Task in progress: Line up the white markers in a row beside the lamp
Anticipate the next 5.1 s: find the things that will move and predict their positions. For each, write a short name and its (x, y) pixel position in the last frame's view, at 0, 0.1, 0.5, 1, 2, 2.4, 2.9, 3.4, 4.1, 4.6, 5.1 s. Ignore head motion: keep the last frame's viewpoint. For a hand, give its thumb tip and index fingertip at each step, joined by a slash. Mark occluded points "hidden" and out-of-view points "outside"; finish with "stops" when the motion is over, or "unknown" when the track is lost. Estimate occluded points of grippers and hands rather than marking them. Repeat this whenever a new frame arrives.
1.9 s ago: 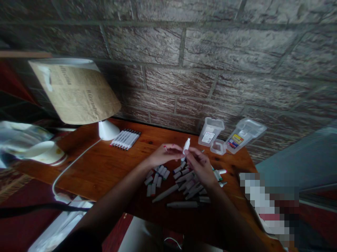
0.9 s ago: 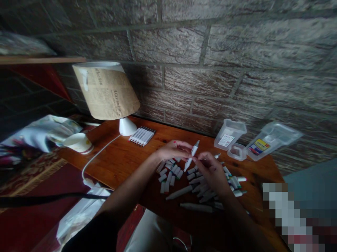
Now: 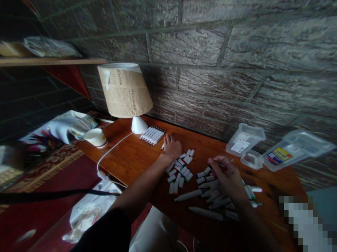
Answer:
white marker: (164, 144) (164, 144) (162, 141) stops
white marker: (189, 195) (189, 195) (189, 195) (189, 195) (189, 195) (189, 195) (189, 195) (189, 195) (189, 195) (195, 180) (196, 164)
left hand: (180, 144)/(175, 141) (182, 144)/(174, 139) (186, 143)/(175, 138) (185, 140)/(174, 137) (185, 141)/(174, 136) (186, 142)/(175, 137) (186, 142)/(174, 138) (187, 143)/(176, 139) (189, 142)/(183, 137) (192, 140)/(190, 141) (201, 166)/(204, 164)
right hand: (209, 160)/(212, 161) (209, 159)/(212, 161) (210, 160)/(213, 161) (211, 159)/(213, 161) (212, 159)/(214, 160) (212, 159)/(215, 160) (212, 158)/(216, 159) (212, 158)/(216, 160) (191, 200)/(185, 193) (200, 184)/(196, 175) (207, 169)/(198, 165)

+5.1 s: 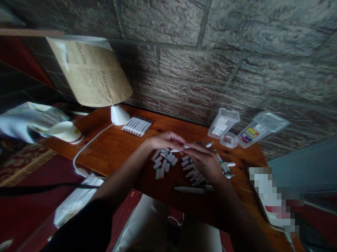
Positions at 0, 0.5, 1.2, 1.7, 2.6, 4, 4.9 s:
white marker: (180, 149) (188, 139) (160, 128) (151, 137) (147, 134) (147, 131) (148, 131)
left hand: (184, 150)/(187, 148) (185, 146)/(190, 139) (163, 128)/(163, 129) (167, 133)/(165, 133) (172, 133)/(162, 128) stops
right hand: (190, 153)/(181, 150) (194, 142)/(194, 138) (194, 140)/(193, 139) (196, 139)/(194, 140) (199, 139)/(196, 139) stops

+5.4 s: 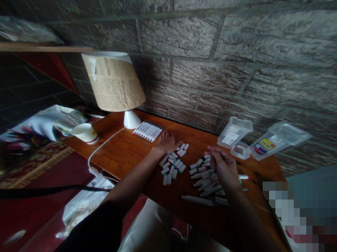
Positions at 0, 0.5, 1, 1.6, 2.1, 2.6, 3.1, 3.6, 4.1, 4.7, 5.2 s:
white marker: (197, 200) (197, 200) (197, 200) (196, 206) (218, 160) (195, 155) (192, 150) (188, 143) (166, 134) (163, 140) (160, 136)
left hand: (182, 141)/(172, 135) (183, 142)/(174, 135) (183, 139)/(175, 134) (185, 138)/(179, 134) (195, 146)/(191, 155) (193, 150)/(195, 148) (194, 146)/(193, 143) (192, 142)/(191, 141) (167, 135)/(165, 133) (183, 140)/(176, 141) (185, 141)/(176, 135)
right hand: (211, 146)/(207, 147) (211, 146)/(207, 146) (191, 197)/(190, 191) (188, 208)/(193, 207) (211, 160)/(211, 153) (196, 166)/(187, 165) (198, 157)/(196, 155) (198, 154)/(198, 153) (202, 152)/(201, 152) stops

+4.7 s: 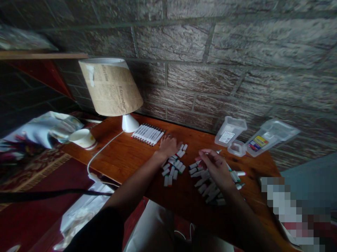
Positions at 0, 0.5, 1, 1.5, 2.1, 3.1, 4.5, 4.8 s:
left hand: (182, 142)/(175, 143) (184, 142)/(174, 137) (183, 141)/(172, 137) (183, 138)/(176, 135) (173, 140)/(174, 135) (192, 149)/(191, 143) (197, 160)/(200, 147) (200, 151)/(201, 147)
right hand: (200, 152)/(199, 153) (200, 152)/(199, 153) (200, 152)/(200, 152) (204, 151)/(203, 150) (213, 147)/(210, 147) (216, 151)/(212, 149) (215, 156)/(207, 151) (215, 155)/(208, 154)

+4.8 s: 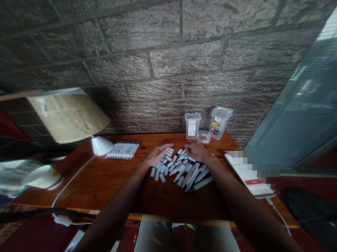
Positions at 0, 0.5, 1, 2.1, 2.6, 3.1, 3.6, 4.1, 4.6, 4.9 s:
white marker: hidden hidden hidden (180, 154) (180, 155) (177, 140) (165, 142) (156, 140) (149, 139) (146, 144)
left hand: (170, 148)/(174, 146) (164, 145)/(171, 147) (165, 145)/(171, 149) (166, 146)/(172, 149) (166, 146)/(173, 149) (171, 148)/(173, 142) (166, 144)/(168, 140) (155, 140)/(157, 137) (150, 145)/(152, 141) (147, 150)/(148, 148)
right hand: (188, 149)/(184, 150) (189, 150)/(184, 149) (191, 150)/(186, 150) (184, 155)/(182, 154) (184, 153)/(183, 153) (180, 143)/(178, 140) (174, 145)/(171, 145) (174, 150)/(176, 155) (171, 154)/(173, 158) (172, 156)/(173, 159)

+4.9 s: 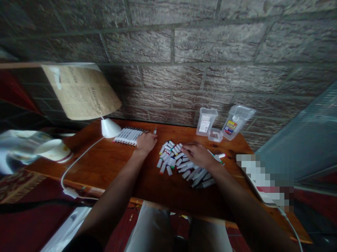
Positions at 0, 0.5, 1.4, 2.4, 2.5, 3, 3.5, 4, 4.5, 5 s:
white marker: (154, 134) (149, 140) stops
white marker: (194, 154) (194, 154) (194, 154) (194, 154) (194, 154) (194, 154) (194, 154) (194, 153) (194, 153) (188, 144)
left hand: (154, 139)/(156, 137) (164, 140)/(163, 143) (166, 140)/(156, 137) (168, 139)/(161, 136) (169, 138)/(167, 135) (175, 140)/(178, 139) (176, 138)/(180, 139) (176, 139)/(180, 137) (175, 138)/(178, 137) (172, 132)/(179, 137)
right hand: (181, 150)/(181, 153) (183, 150)/(184, 156) (183, 150)/(183, 155) (185, 149)/(182, 150) (185, 150)/(182, 149) (197, 156)/(194, 156) (200, 150)/(193, 152) (200, 153)/(192, 153) (201, 152)/(195, 152) (194, 142)/(188, 140)

